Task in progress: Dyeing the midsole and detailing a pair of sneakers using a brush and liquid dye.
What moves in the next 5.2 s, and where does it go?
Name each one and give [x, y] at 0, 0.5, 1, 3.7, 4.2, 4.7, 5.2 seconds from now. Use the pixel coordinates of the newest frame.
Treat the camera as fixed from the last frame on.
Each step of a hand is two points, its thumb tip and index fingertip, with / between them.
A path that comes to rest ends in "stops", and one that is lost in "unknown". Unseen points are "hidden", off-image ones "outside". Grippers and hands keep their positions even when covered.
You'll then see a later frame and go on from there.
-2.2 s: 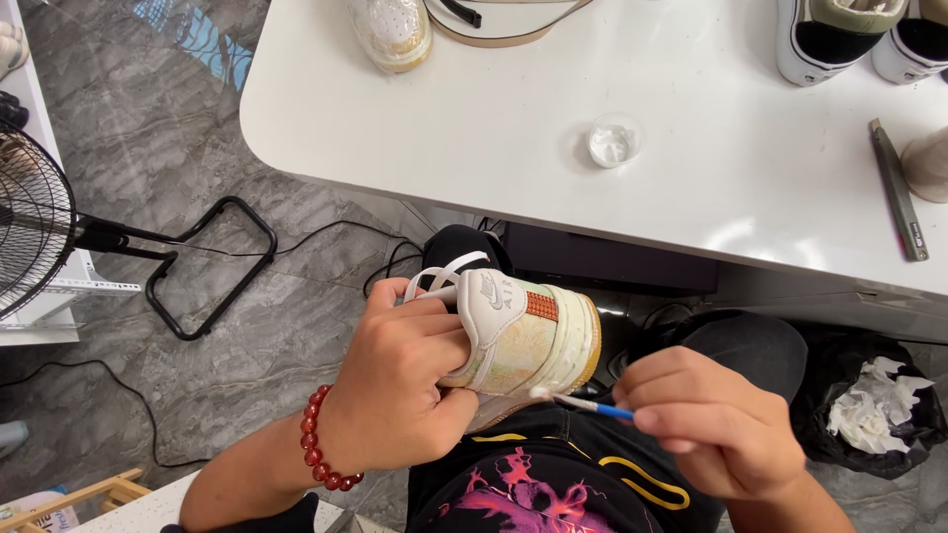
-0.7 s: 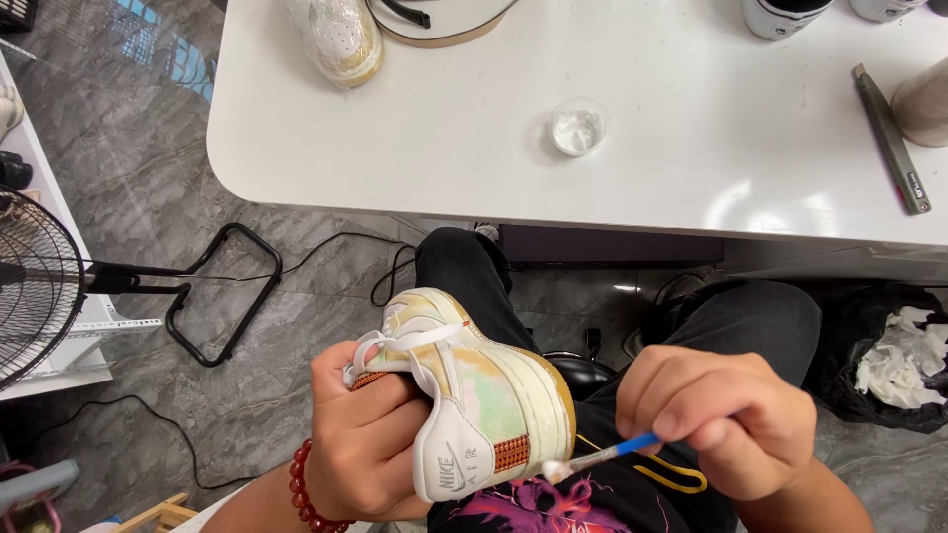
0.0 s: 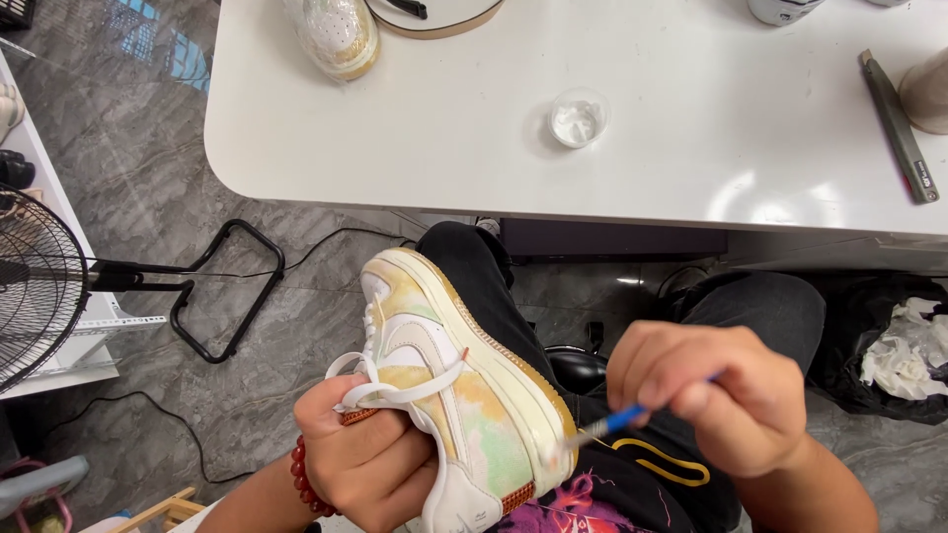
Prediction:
pastel tie-dye Nike sneaker: [452, 388] [454, 389] [462, 392] hidden [474, 390] [462, 376] [468, 371]
blue-handled paintbrush: [619, 420] [618, 442] [615, 414] [612, 381] [584, 341] [613, 382] [601, 369]
left hand: [429, 446]/[429, 440] [425, 454]/[420, 463] [430, 466]/[427, 466] unknown
right hand: [687, 404]/[658, 408] [680, 402]/[655, 412] [658, 367]/[637, 385] [653, 340]/[629, 360] [611, 300]/[603, 326] [642, 324]/[633, 357] [630, 322]/[615, 348]

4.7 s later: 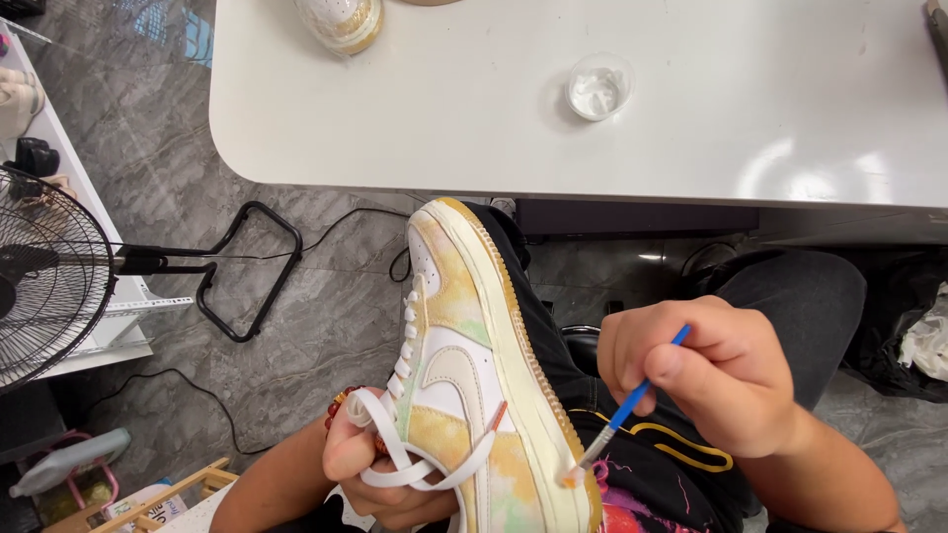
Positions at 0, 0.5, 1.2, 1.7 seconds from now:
blue-handled paintbrush: [628, 404] [615, 390] [589, 317] [548, 274]
left hand: [417, 485]/[425, 481] [413, 484]/[421, 481] [407, 434]/[416, 431] [398, 410]/[406, 408]
right hand: [660, 342]/[650, 377] [647, 340]/[631, 367] [618, 278]/[601, 300] [597, 226]/[578, 248]

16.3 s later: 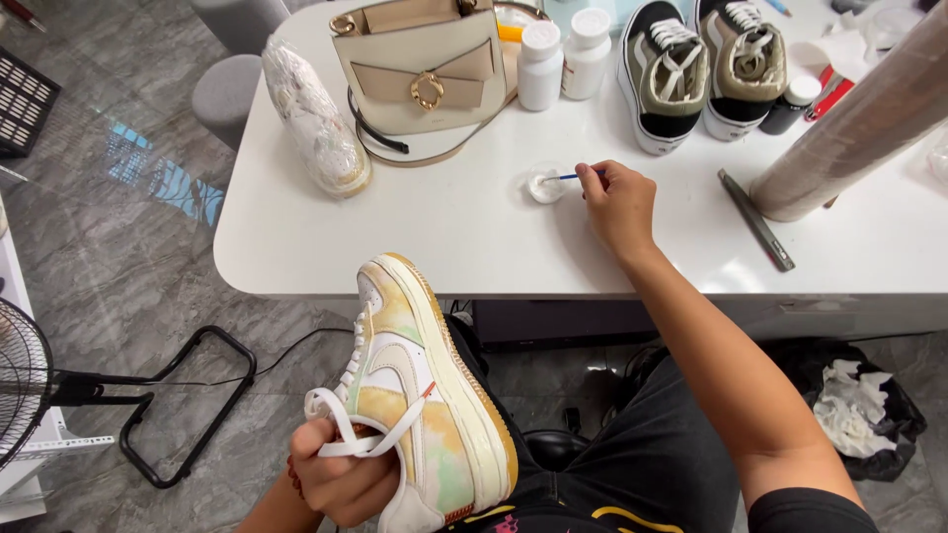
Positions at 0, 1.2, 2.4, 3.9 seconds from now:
pastel tie-dye Nike sneaker: [422, 397] [464, 324] [475, 216] [453, 230]
left hand: [390, 459]/[398, 445] [453, 371]/[433, 388] [472, 279]/[476, 270] [430, 231]/[424, 203]
right hand: [579, 166]/[584, 177] [526, 324]/[518, 314] [550, 232]/[548, 243] [508, 234]/[506, 223]

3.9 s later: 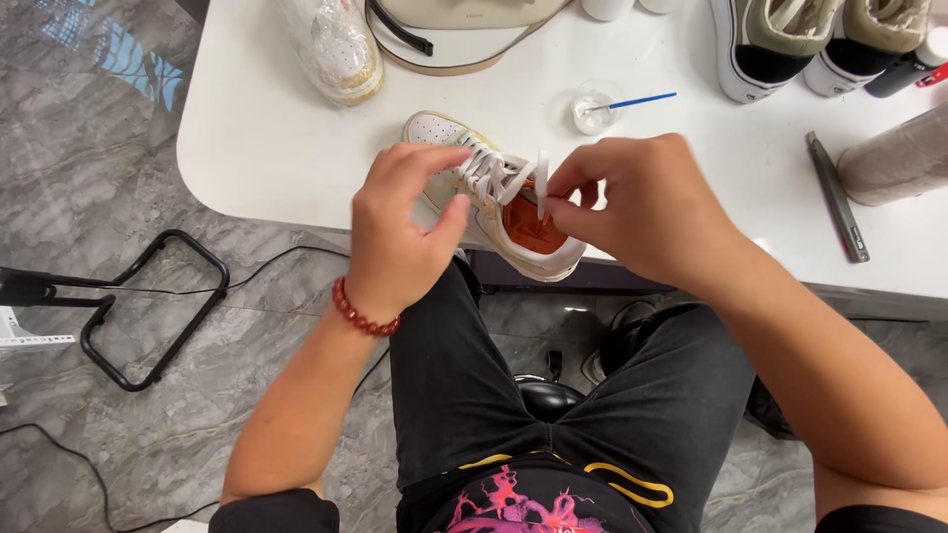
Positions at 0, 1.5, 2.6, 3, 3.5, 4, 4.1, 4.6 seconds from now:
pastel tie-dye Nike sneaker: [489, 195] [485, 219] [500, 222] [509, 222] [515, 223] [504, 214] [503, 213] [566, 135]
left hand: [457, 192]/[456, 155] [482, 169]/[486, 154] [503, 181]/[494, 178] [510, 193]/[500, 186] [515, 181]/[499, 172] [512, 174]/[503, 173] [512, 173]/[503, 172] [342, 155]/[340, 160]
right hand: [556, 206]/[556, 190] [526, 209]/[513, 201] [533, 228]/[536, 227] [530, 237]/[528, 228] [522, 220]/[520, 198] [532, 267]/[523, 233] [519, 269]/[525, 227] [626, 295]/[691, 239]

